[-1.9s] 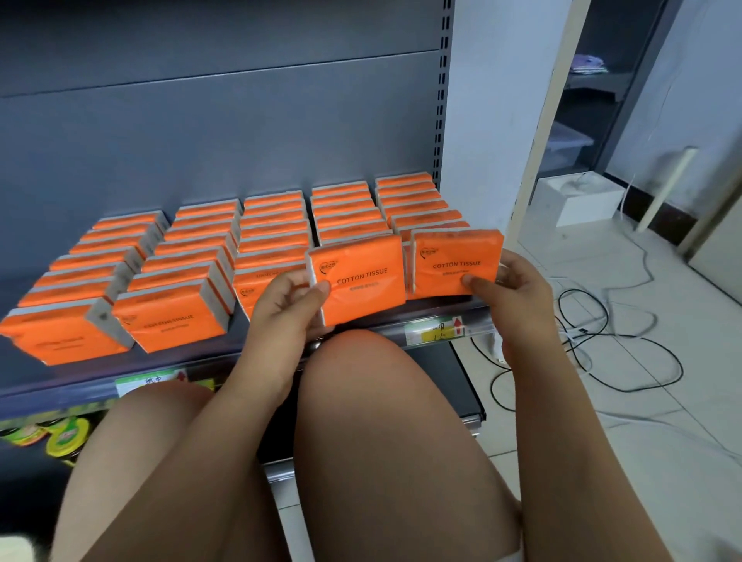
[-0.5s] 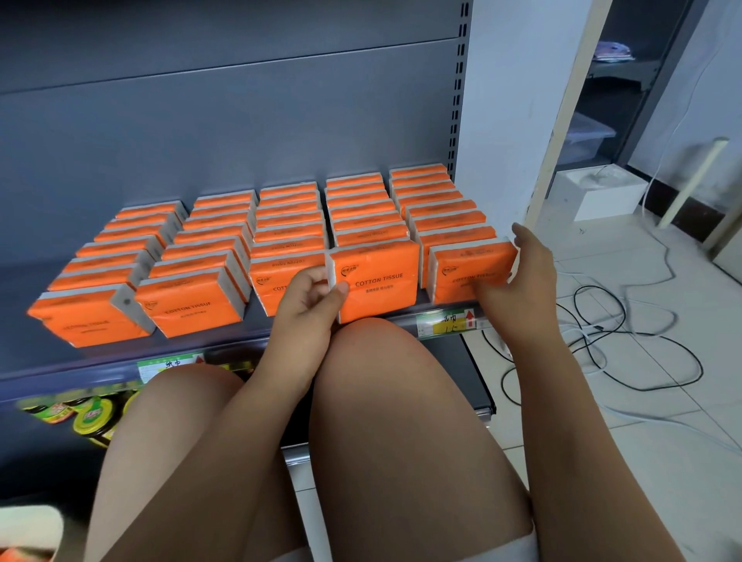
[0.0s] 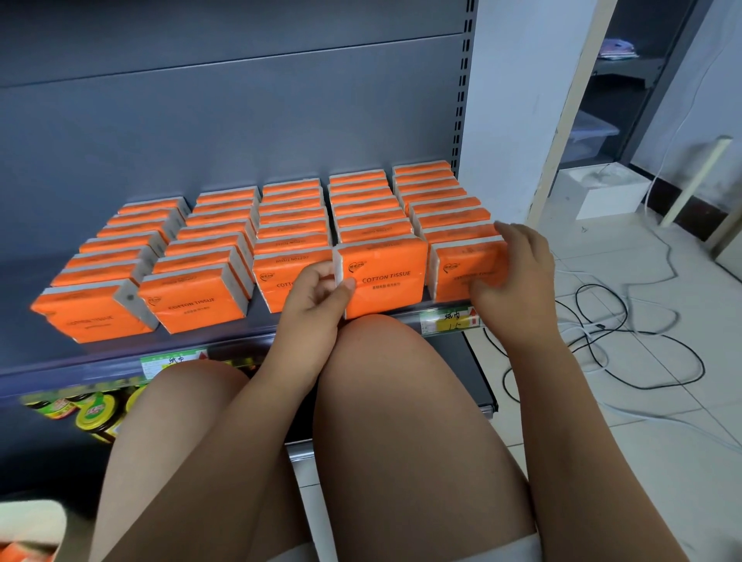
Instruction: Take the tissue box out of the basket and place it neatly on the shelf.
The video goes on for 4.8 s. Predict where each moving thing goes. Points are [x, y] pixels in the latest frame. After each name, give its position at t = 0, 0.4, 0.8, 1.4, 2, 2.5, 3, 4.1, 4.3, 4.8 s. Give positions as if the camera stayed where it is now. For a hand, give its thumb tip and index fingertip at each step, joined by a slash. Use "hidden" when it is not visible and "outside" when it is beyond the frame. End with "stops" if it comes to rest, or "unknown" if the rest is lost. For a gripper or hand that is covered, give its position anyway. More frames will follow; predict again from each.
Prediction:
orange tissue pack: [467, 268] [492, 260] stops
orange tissue pack: [381, 276] [379, 272] [378, 274] [372, 278] [317, 297] stops
left hand: [349, 279]/[351, 267] [352, 274]/[355, 255] [351, 278]/[349, 256] [342, 281]/[348, 264] [314, 276]/[307, 255] [39, 395]/outside outside outside outside outside
right hand: [483, 282]/[497, 226] [405, 257]/[412, 236] [414, 281]/[407, 247] [412, 282]/[404, 254] [351, 253]/[362, 222] [54, 357]/[91, 307] outside outside outside outside

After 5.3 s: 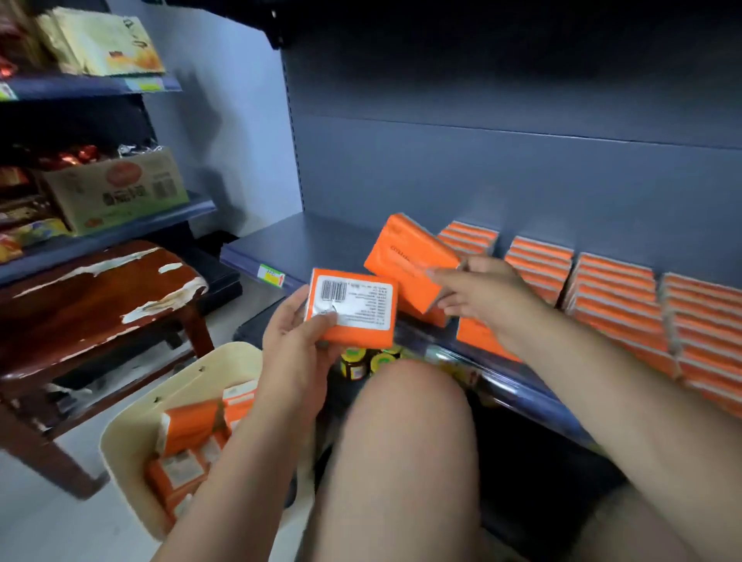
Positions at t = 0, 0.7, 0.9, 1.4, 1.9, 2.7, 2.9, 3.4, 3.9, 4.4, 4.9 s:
orange tissue pack: [412, 262] [564, 268] [577, 288] [598, 350] [605, 378] [605, 381] [603, 381] [597, 381] [642, 380] stops
orange tissue pack: [351, 308] [464, 279] [468, 277] [480, 315] [488, 316] [489, 319] [493, 323] [498, 319] [490, 335] [494, 330] [498, 336]
left hand: [334, 324]/[329, 295] [421, 261]/[428, 264] [448, 294]/[443, 259] [457, 316]/[459, 282] [468, 331]/[463, 292] [473, 325]/[470, 284] [479, 322]/[472, 293] [477, 320]/[461, 297] [464, 331]/[460, 315] [468, 327]/[459, 320] [483, 333]/[472, 324]
right hand: [426, 272]/[449, 276] [579, 281]/[575, 282] [592, 303]/[588, 291] [622, 357]/[612, 325] [658, 380]/[644, 354] [663, 383]/[648, 362] [656, 384]/[648, 363] [604, 355]/[616, 333] [525, 331]/[511, 302] [530, 346]/[526, 314] [546, 345]/[537, 327]

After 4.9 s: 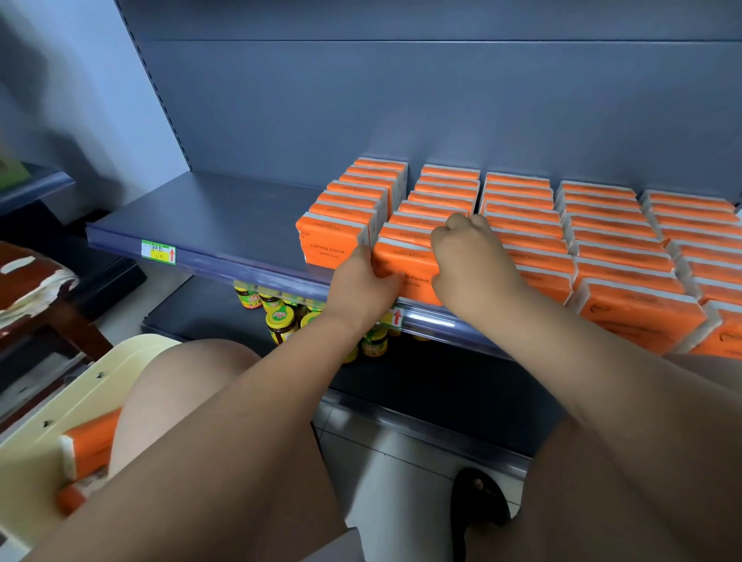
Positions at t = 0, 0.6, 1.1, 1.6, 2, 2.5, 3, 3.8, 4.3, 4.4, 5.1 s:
orange tissue pack: [90, 444] [90, 444] [90, 444] [90, 444] [90, 444] [116, 436] [78, 430] [147, 233] [266, 207] [258, 216] [303, 246]
orange tissue pack: hidden hidden hidden [146, 408] [146, 408] [154, 412] [140, 397] [168, 155] [306, 157] [307, 178] [339, 182]
left hand: [396, 271]/[384, 264] [299, 240]/[247, 219] [43, 382]/outside [96, 443]/[62, 444] [101, 441]/[80, 437] [106, 443]/[98, 442] [61, 432]/[69, 443] [131, 240]/[136, 241] [267, 212]/[261, 200] [264, 220]/[270, 200] [267, 263]/[281, 233]
right hand: [457, 271]/[447, 255] [336, 214]/[355, 181] [61, 336]/[98, 300] [103, 418]/[132, 398] [173, 430]/[172, 419] [165, 413]/[165, 398] [147, 387]/[149, 366] [183, 184]/[180, 151] [303, 177]/[331, 101] [311, 203]/[333, 111] [343, 183]/[365, 149]

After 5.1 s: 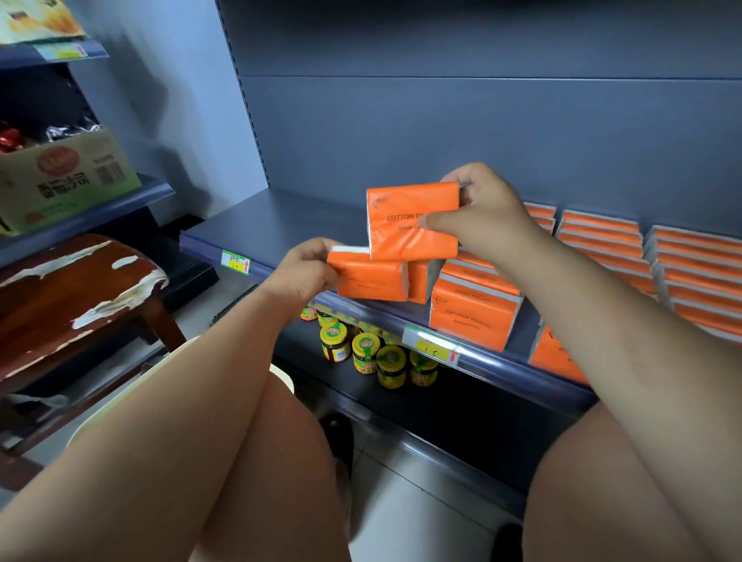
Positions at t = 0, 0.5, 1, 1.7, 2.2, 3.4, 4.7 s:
orange tissue pack: [369, 275] [392, 284] stops
orange tissue pack: [413, 221] [426, 227] [449, 222] [479, 195] [452, 162] [455, 171] [455, 171]
left hand: [332, 287]/[348, 260] [357, 283]/[371, 266] [354, 267]/[365, 257] [378, 247]/[369, 259] [387, 212]/[372, 224] [221, 272]/[178, 256] [187, 453]/[184, 467]
right hand: [416, 221]/[441, 188] [436, 225]/[457, 192] [458, 221]/[483, 191] [488, 195]/[505, 169] [462, 160]/[481, 135] [241, 266]/[265, 226] [232, 459]/[245, 424]

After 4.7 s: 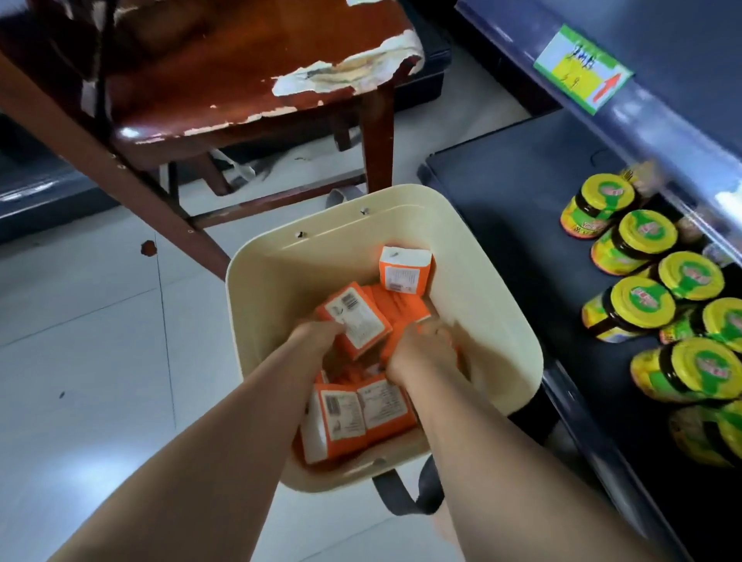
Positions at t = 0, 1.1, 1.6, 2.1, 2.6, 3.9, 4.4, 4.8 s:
orange tissue pack: [355, 317] [391, 311] [406, 315] [387, 307] [359, 266] hidden hidden hidden
orange tissue pack: [397, 342] [417, 360] [422, 368] [412, 361] [430, 310] hidden hidden hidden
left hand: [347, 327]/[339, 338] [382, 304]/[383, 318] [407, 303]/[397, 332] [381, 314]/[375, 308] [357, 289]/[353, 282] unknown
right hand: [390, 364]/[416, 325] [426, 337]/[430, 344] [434, 337]/[438, 348] [419, 331]/[427, 320] [447, 302]/[468, 284] unknown

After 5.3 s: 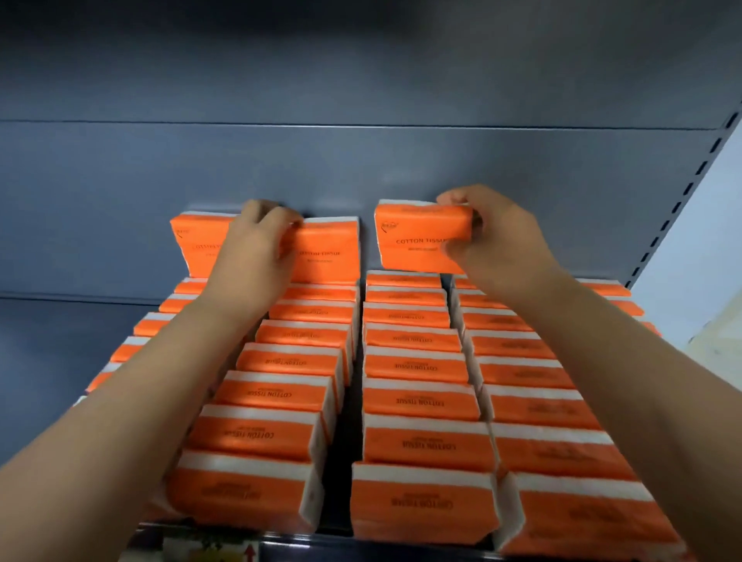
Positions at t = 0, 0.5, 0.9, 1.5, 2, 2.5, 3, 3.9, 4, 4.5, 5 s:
orange tissue pack: [423, 236] [411, 246] [406, 250] [397, 262] [397, 262] hidden hidden hidden hidden hidden hidden
left hand: [272, 254]/[294, 221] [279, 253]/[294, 221] [330, 251]/[327, 216] [347, 229]/[313, 193] [3, 433]/outside unknown
right hand: [460, 242]/[439, 205] [453, 240]/[434, 206] [444, 247]/[431, 216] [393, 228]/[407, 204] [31, 380]/[105, 288] unknown

